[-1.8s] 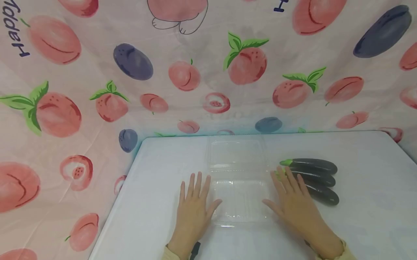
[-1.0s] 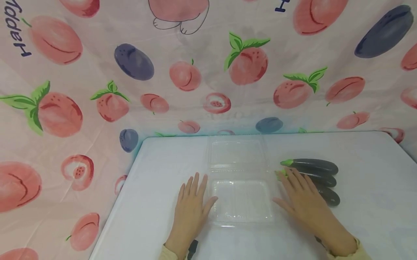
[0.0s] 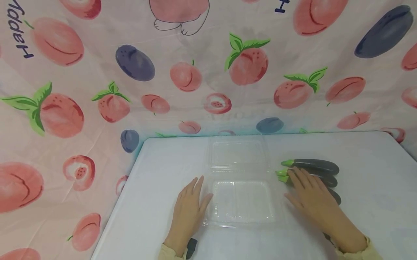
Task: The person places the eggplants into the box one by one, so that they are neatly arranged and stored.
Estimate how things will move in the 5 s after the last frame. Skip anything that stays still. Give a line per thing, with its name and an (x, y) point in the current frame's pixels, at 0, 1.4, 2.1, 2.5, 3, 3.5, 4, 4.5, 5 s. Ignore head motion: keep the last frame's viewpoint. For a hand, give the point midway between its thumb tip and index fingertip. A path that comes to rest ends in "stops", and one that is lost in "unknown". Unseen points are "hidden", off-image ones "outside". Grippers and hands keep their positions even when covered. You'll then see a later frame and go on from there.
dark purple eggplant with green stem: (330, 194) (330, 194) (330, 194) (302, 184) (303, 184) (303, 184) (304, 183) (304, 179) (300, 174)
right hand: (287, 182) (300, 182) (304, 181) (304, 182) (304, 183) (305, 183) (303, 181) (301, 179) (298, 175)

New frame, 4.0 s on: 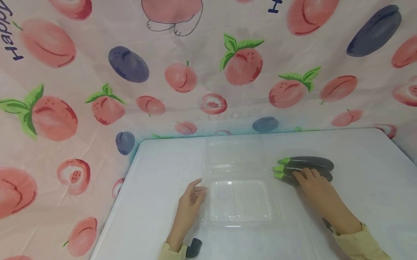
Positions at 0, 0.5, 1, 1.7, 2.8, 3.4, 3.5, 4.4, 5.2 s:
dark purple eggplant with green stem: (299, 182) (300, 178) (296, 173) (292, 168) (270, 166) (258, 169) (256, 170) (247, 174) (241, 179)
right hand: (299, 179) (297, 177) (294, 173) (291, 169) (267, 165) (255, 168) (254, 168) (243, 173) (239, 176)

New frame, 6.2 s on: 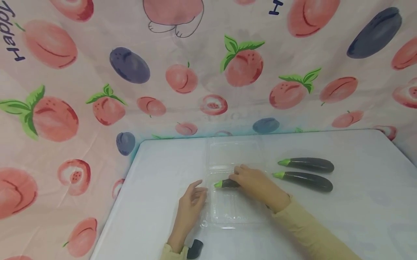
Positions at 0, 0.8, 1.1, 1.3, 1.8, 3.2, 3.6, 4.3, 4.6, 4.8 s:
right hand: (236, 182) (235, 186) (235, 185) (236, 184) (241, 183) (263, 176) (269, 175) (278, 174) (282, 174) (283, 175)

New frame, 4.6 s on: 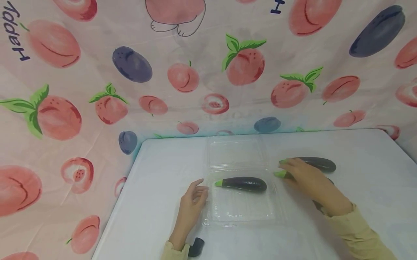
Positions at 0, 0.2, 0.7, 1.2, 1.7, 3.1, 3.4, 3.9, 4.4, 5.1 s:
dark purple eggplant with green stem: (307, 179) (307, 179) (307, 179) (304, 179) (303, 178) (302, 170) (301, 168) (296, 166) (288, 167) (277, 169)
right hand: (283, 173) (285, 174) (289, 174) (292, 176) (292, 176) (292, 169) (291, 167) (287, 165) (277, 164) (265, 166)

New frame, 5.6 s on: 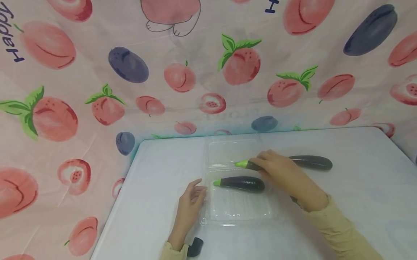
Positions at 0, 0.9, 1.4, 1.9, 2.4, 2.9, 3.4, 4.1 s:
dark purple eggplant with green stem: (265, 169) (255, 172) (251, 175) (247, 179) (245, 183) (244, 186) (243, 188) (242, 190)
right hand: (255, 167) (246, 171) (243, 174) (238, 177) (235, 181) (234, 185) (233, 187) (233, 189)

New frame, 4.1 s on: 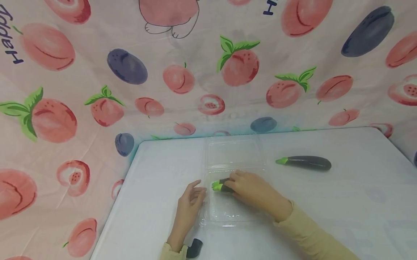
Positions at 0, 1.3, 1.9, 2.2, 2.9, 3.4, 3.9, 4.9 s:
right hand: (232, 190) (231, 195) (231, 195) (230, 195) (238, 190) (248, 183) (260, 174) (281, 159)

